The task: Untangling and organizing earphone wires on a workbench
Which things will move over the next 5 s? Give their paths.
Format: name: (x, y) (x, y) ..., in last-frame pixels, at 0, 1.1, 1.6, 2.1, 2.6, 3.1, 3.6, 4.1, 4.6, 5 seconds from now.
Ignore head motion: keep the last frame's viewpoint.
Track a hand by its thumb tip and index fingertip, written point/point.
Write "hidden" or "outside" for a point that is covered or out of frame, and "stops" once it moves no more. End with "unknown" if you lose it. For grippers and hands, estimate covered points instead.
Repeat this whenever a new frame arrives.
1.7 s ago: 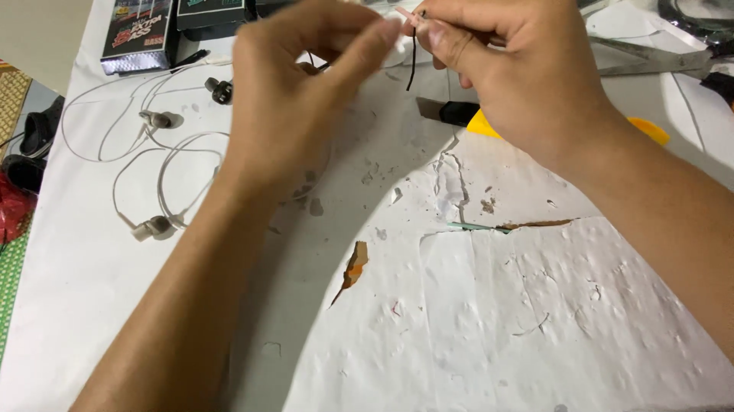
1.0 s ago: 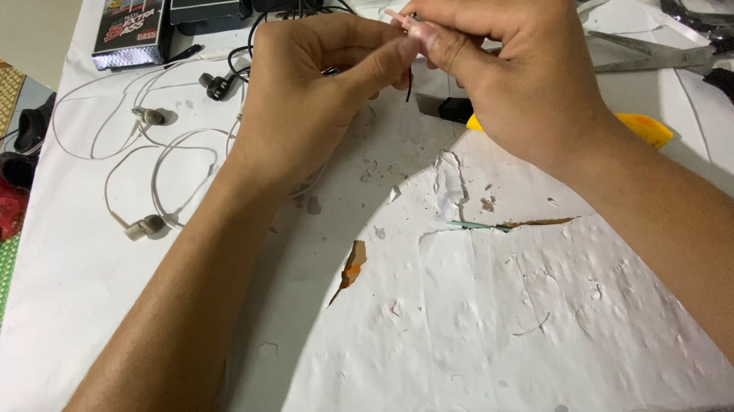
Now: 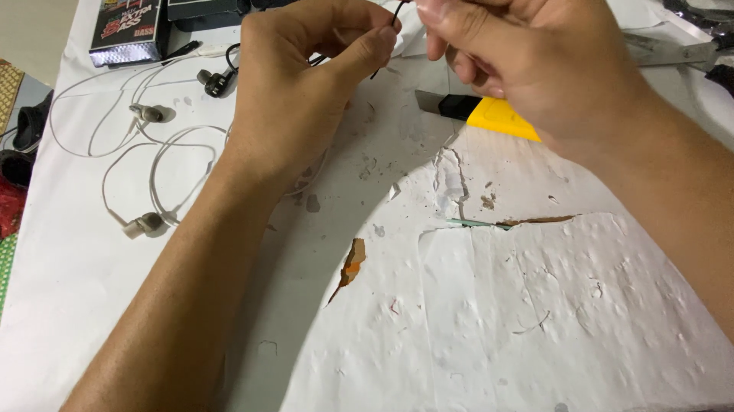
pink pen with clear tip: (482, 63) (466, 54) (469, 65) (464, 67) (464, 67) (470, 61) (469, 62) (467, 63) (467, 65) (475, 67)
short black twist tie: (390, 29) (401, 11) (406, 13) (413, 10) (414, 13) (402, 49) (403, 50) (395, 59) (396, 59) (394, 68)
left hand: (390, 32)/(398, 42) (396, 19)/(407, 9) (402, 10)/(412, 14) (407, 11)/(411, 21) (411, 14)/(415, 29) (408, 20)/(423, 28) (409, 20)/(420, 49) (410, 19)/(425, 52) (410, 19)/(418, 48) (409, 15)/(414, 58)
right hand: (428, 9)/(422, 29) (432, 14)/(432, 39) (433, 34)/(407, 20) (432, 33)/(404, 26) (434, 34)/(412, 28) (435, 26)/(424, 29) (429, 23)/(427, 22) (429, 25)/(429, 30) (430, 30)/(418, 27) (426, 31)/(418, 24)

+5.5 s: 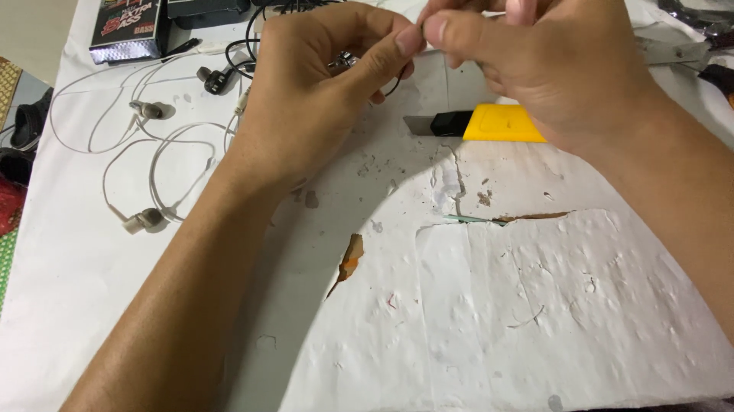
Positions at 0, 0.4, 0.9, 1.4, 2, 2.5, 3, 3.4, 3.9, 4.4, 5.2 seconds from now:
pink pen with clear tip: (520, 11) (496, 32) (480, 62) (476, 48) (483, 40) (449, 66) (413, 99) (478, 24) (501, 18) (497, 36) (492, 40)
short black twist tie: (404, 69) (412, 50) (409, 58) (414, 50) (414, 41) (408, 37) hidden hidden hidden hidden (410, 41)
left hand: (418, 32)/(416, 59) (405, 46)/(406, 73) (403, 52)/(393, 85) (413, 44)/(406, 68) (405, 41)/(405, 66) (402, 22)/(408, 44) (380, 1)/(386, 50) (392, 14)/(394, 55) (401, 26)/(397, 69) (400, 41)/(421, 72) (405, 35)/(411, 75)
right hand: (437, 27)/(497, 34) (422, 50)/(419, 47) (424, 61)/(411, 53) (427, 52)/(434, 62) (438, 42)/(438, 60) (424, 53)/(421, 62) (430, 78)/(414, 89) (422, 22)/(479, 57) (408, 50)/(445, 28) (404, 50)/(414, 37) (414, 48)/(417, 42)

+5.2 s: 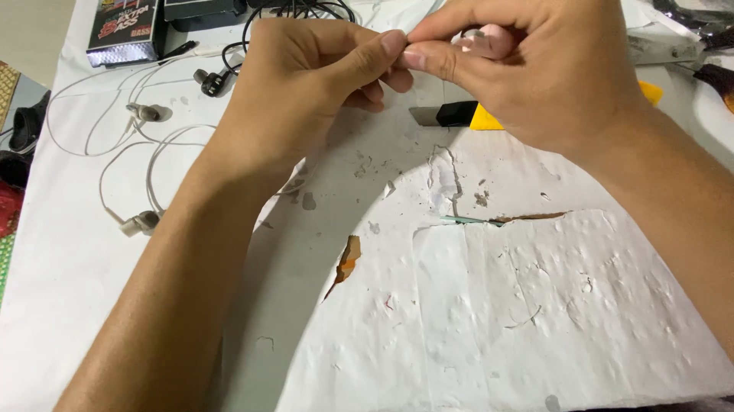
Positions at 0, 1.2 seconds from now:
pink pen with clear tip: (489, 41) (467, 66)
left hand: (401, 38)/(407, 78) (390, 44)/(390, 74)
right hand: (410, 49)/(414, 44) (405, 58)/(387, 73)

